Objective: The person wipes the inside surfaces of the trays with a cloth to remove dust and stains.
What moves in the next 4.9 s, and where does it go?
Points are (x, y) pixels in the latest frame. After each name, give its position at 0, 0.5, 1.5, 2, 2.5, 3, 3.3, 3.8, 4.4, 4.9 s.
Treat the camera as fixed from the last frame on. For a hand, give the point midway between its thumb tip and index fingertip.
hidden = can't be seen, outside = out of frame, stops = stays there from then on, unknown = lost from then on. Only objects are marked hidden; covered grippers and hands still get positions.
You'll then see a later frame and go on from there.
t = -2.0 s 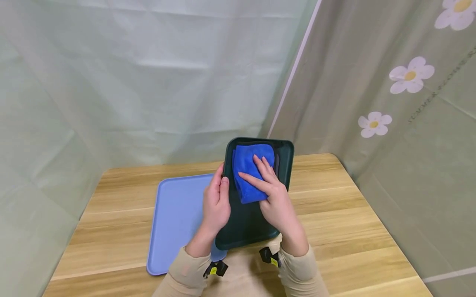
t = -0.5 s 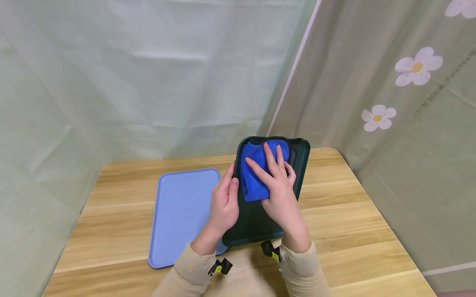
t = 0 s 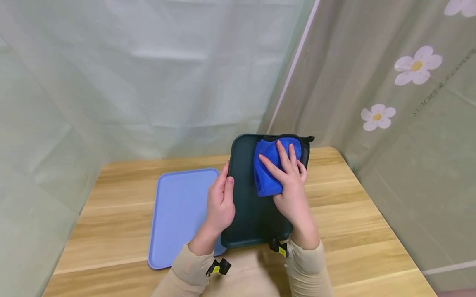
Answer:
blue cleaning cloth: (278, 166) (281, 165) (280, 165) (277, 166) (270, 169) (259, 173) (258, 173) (257, 173) (266, 170) (273, 169)
right hand: (259, 170) (264, 169) (263, 171) (260, 174) (250, 177) (241, 183) unknown

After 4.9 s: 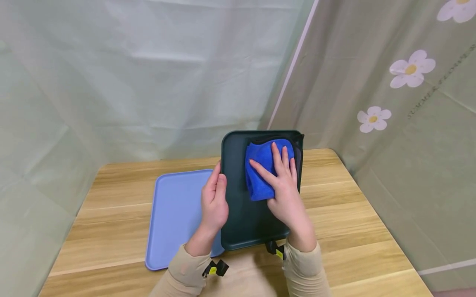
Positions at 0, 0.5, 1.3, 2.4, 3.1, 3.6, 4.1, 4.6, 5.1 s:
dark green tray: (260, 191) (259, 191) (259, 189) (258, 189) (255, 188) (253, 186) stops
blue cleaning cloth: (271, 169) (272, 169) (256, 175) (249, 178) (261, 172) (266, 171) (264, 171) (260, 172) (251, 176)
left hand: (216, 166) (215, 166) (213, 165) (212, 164) (209, 164) (206, 163) stops
right hand: (254, 177) (255, 177) (238, 185) (231, 189) (243, 181) (248, 178) (248, 180) (245, 182) (235, 187)

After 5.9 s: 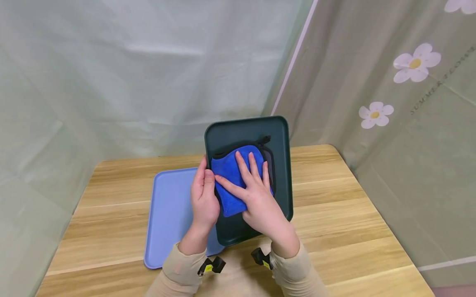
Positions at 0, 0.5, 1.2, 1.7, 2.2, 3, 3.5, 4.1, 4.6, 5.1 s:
dark green tray: (251, 181) (251, 181) (249, 181) (248, 180) (246, 179) (242, 177) stops
blue cleaning cloth: (240, 180) (244, 178) (255, 173) (258, 172) (252, 173) (232, 186) (233, 185) (244, 180) (252, 178) (252, 178)
left hand: (201, 159) (202, 159) (198, 159) (197, 159) (196, 158) (190, 156) stops
right hand: (225, 189) (231, 189) (243, 183) (244, 182) (238, 185) (218, 198) (220, 198) (234, 192) (241, 187) (241, 187)

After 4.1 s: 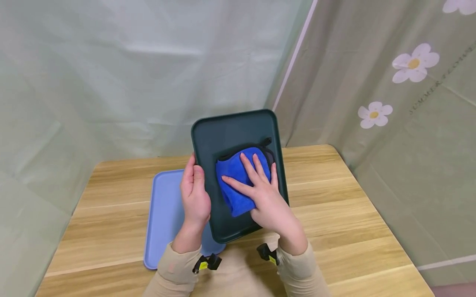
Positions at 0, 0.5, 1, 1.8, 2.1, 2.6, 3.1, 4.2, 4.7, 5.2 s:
dark green tray: (242, 177) (241, 177) (241, 176) (239, 175) (238, 175) (237, 173) (238, 175) (235, 175) (233, 174) (232, 172)
blue cleaning cloth: (245, 180) (253, 177) (253, 177) (243, 180) (239, 183) (229, 191) (231, 192) (248, 183) (241, 187) (229, 195)
left hand: (190, 155) (189, 157) (189, 156) (186, 155) (185, 154) (185, 154) (187, 154) (183, 154) (180, 154) (179, 153)
right hand: (234, 191) (241, 186) (241, 187) (232, 192) (226, 196) (214, 206) (222, 204) (239, 193) (230, 198) (219, 208)

